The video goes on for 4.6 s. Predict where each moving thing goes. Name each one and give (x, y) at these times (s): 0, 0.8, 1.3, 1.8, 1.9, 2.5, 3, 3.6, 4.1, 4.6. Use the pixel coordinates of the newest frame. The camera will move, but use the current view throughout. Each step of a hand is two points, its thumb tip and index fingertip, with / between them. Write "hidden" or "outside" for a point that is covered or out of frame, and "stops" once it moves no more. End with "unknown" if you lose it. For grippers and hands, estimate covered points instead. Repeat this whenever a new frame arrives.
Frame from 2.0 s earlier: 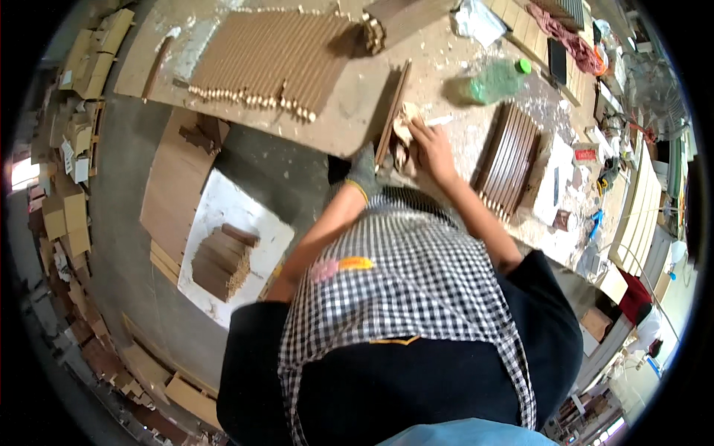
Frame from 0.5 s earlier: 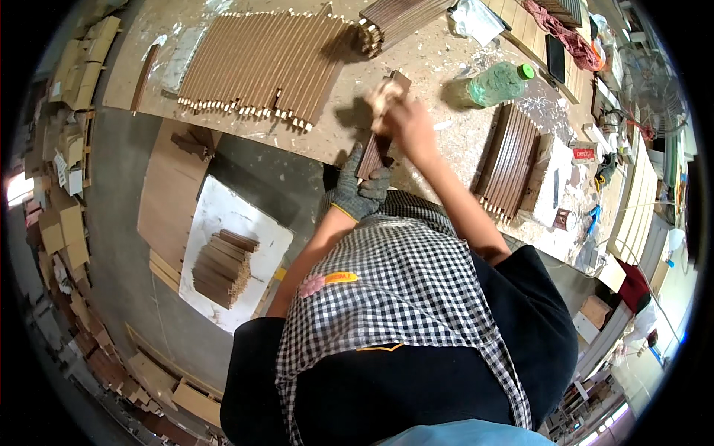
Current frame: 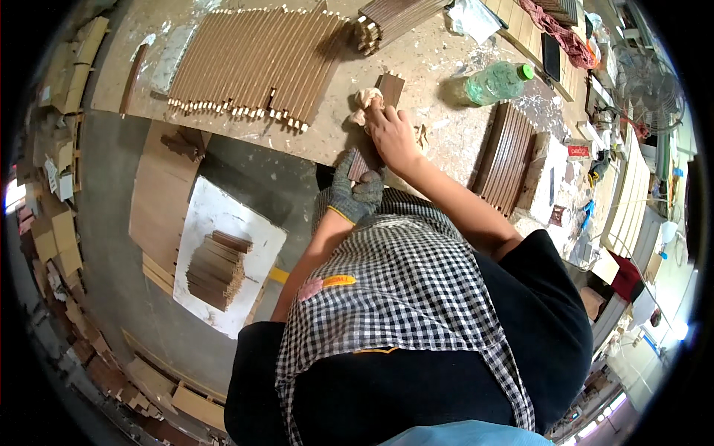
bunch of brown wooden strips: (374, 127) (373, 132) (384, 126) (378, 131) (381, 128) (366, 121) stops
crumpled tan rag: (367, 106) (386, 89) (421, 65) (392, 97) (404, 81) (459, 107) stops
small white sanding block: hidden hidden hidden hidden hidden (575, 177) (567, 173) (414, 91) (421, 81) (414, 85)
left hand: (350, 153)/(368, 173) (352, 153)/(380, 170) (355, 148)/(384, 162) (356, 150)/(387, 156) (354, 149)/(390, 156) (329, 142)/(351, 139) (328, 138)/(339, 131) (332, 138)/(342, 132) stops
right hand: (381, 123)/(375, 108) (389, 117)/(383, 102) (413, 61)/(407, 54) (382, 86)/(375, 79) (397, 65)/(394, 59) (523, 160)/(528, 147) (562, 170)/(568, 167) (404, 100)/(411, 84) (418, 96)/(423, 78) (412, 97)/(417, 78)

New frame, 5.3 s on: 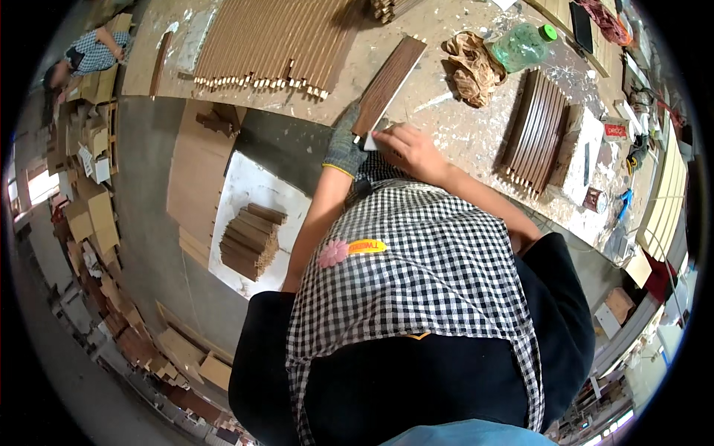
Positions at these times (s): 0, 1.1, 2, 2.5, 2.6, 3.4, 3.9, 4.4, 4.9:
bunch of brown wooden strips: (388, 86) (377, 86) (381, 90) (377, 90) (384, 80) (378, 86) (370, 88) (369, 80) (376, 78)
crumpled tan rag: (473, 68) (473, 68) (473, 68) (473, 68) (473, 68) (473, 68) (473, 68) (473, 68) (465, 49)
small white sanding block: (373, 140) (450, 85) (415, 38) (384, 86) (371, 106) (332, 124) (500, 89) (595, 146) hidden
left hand: (358, 110)/(369, 105) (361, 130)/(348, 102) (357, 128)/(346, 107) (360, 131)/(345, 107) (360, 129)/(347, 107) (352, 123)/(345, 106) (359, 140)/(337, 112) (311, 111)/(335, 103) (344, 116)/(348, 108)
right hand: (388, 152)/(378, 132) (450, 93)/(451, 81) (423, 44)/(418, 27) (400, 71)/(395, 54) (382, 104)/(375, 85) (358, 129)/(341, 116) (498, 103)/(503, 79) (593, 138)/(602, 144) (461, 66)/(464, 48)

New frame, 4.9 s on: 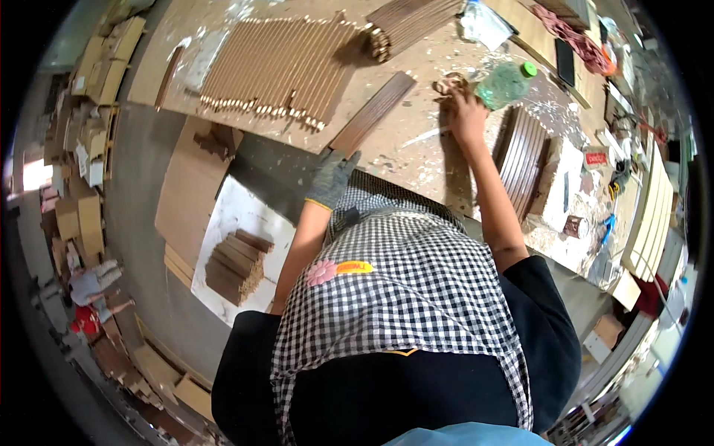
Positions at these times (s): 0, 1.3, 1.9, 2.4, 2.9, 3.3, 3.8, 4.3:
bunch of brown wooden strips: (371, 115) (385, 113) (384, 119) (385, 120) (389, 112) stops
crumpled tan rag: (454, 89) (343, 133) (350, 180) (409, 86) (423, 64) (534, 46) (524, 69) (543, 112)
green plastic bottle: (502, 85) (502, 85) (502, 85) (502, 85) (502, 85) (502, 85) (504, 90) (556, 73)
left hand: (340, 148)/(344, 141) (362, 157)/(359, 144) (333, 140)/(353, 136) (359, 143)/(365, 137) (358, 140)/(365, 135) (356, 143)/(362, 138) (357, 141)/(363, 134) (364, 145)/(366, 137)
right hand: (450, 106)/(454, 88) (369, 141)/(352, 135) (370, 180)/(354, 173) (417, 122)/(406, 93) (436, 80)/(435, 60) (536, 65)/(542, 42) (521, 76)/(532, 61) (569, 100)/(556, 85)

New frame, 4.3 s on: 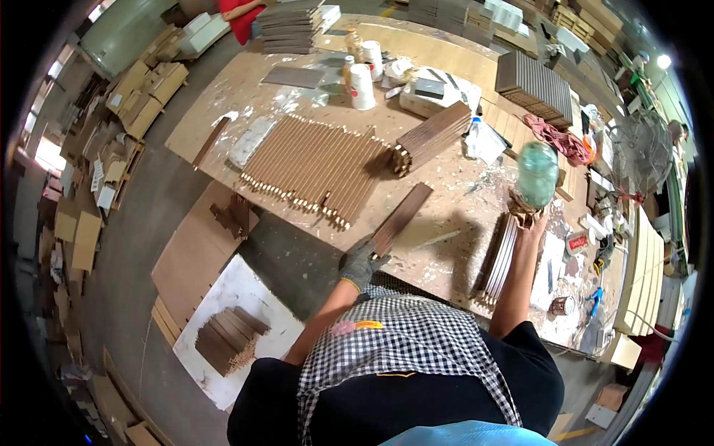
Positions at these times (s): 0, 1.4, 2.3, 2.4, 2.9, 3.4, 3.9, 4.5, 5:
bunch of brown wooden strips: (400, 219) (404, 225) (404, 225) (410, 227) (407, 226) (406, 240) (410, 229) (418, 250) (440, 113)
crumpled tan rag: (525, 211) (408, 228) (418, 219) (425, 196) (414, 264) (413, 206) (393, 264) (441, 222) (496, 259)
green plastic bottle: (537, 174) (501, 191) stops
left hand: (375, 245)/(377, 239) (391, 251)/(396, 243) (388, 248)/(392, 244) (390, 247)/(396, 243) (385, 250)/(393, 248) (388, 255)/(399, 258) (383, 259)/(390, 263) (392, 286)/(394, 276) (419, 153)/(399, 122)
right hand: (547, 195)/(537, 185) (409, 248)/(410, 226) (415, 234)/(416, 215) (423, 213)/(424, 194) (430, 271)/(423, 258) (417, 197)/(412, 192) (386, 252)/(385, 251) (439, 205)/(442, 213) (523, 242)/(513, 234)

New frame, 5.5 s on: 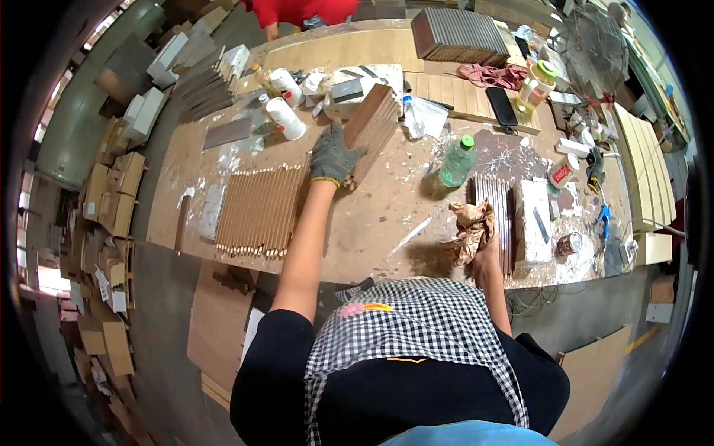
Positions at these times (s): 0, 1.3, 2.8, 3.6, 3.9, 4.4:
bunch of brown wooden strips: (364, 116) (359, 135) stops
crumpled tan rag: (470, 229) (434, 246) (386, 205) (369, 242) (383, 208) (367, 247)
bunch of brown wooden strips: hidden (328, 207) (382, 241) (383, 225) (384, 234) (379, 229)
left hand: (361, 149)/(335, 123) (332, 246)/(331, 231) (378, 260)/(378, 246) (381, 259)/(375, 243) (348, 260)/(369, 245) (344, 261)/(370, 246)
right hand: (487, 212)/(473, 211) (446, 225)/(427, 225) (384, 222)/(379, 207) (387, 245)/(370, 233) (388, 222)/(379, 202) (383, 256)/(368, 238)

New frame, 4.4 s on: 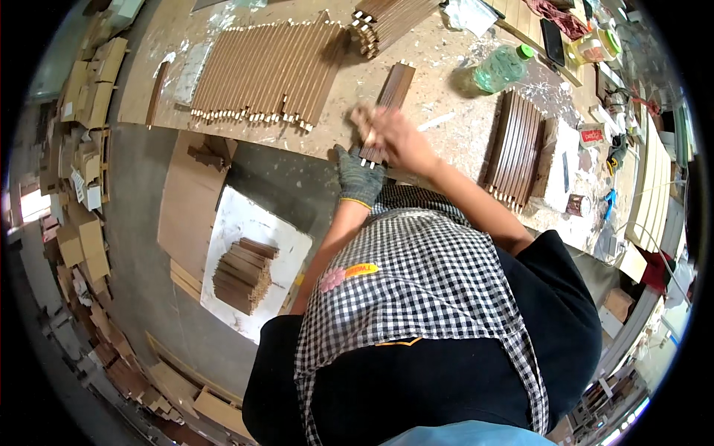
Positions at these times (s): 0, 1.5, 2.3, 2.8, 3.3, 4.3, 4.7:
crumpled tan rag: (369, 128) (379, 131) (383, 112) (455, 64) (500, 50) (519, 131) (504, 81)
green plastic bottle: (501, 69) (501, 69) (501, 69) (501, 69) (493, 70) (556, 98) (486, 70)
bunch of brown wooden strips: (386, 111) (400, 112) (391, 114) (389, 113) (391, 107) (403, 113) (404, 107)
left hand: (338, 141)/(371, 129) (380, 150)/(380, 137) (373, 144)/(376, 139) (364, 138)/(367, 132) (363, 134)/(366, 127) (386, 153)/(388, 137) (388, 149)/(389, 137)
right hand: (386, 143)/(373, 118) (390, 139)/(389, 115) (400, 128)/(400, 105) (459, 57)/(462, 46) (495, 42)/(510, 36) (554, 124)/(541, 104) (519, 64)/(530, 54)

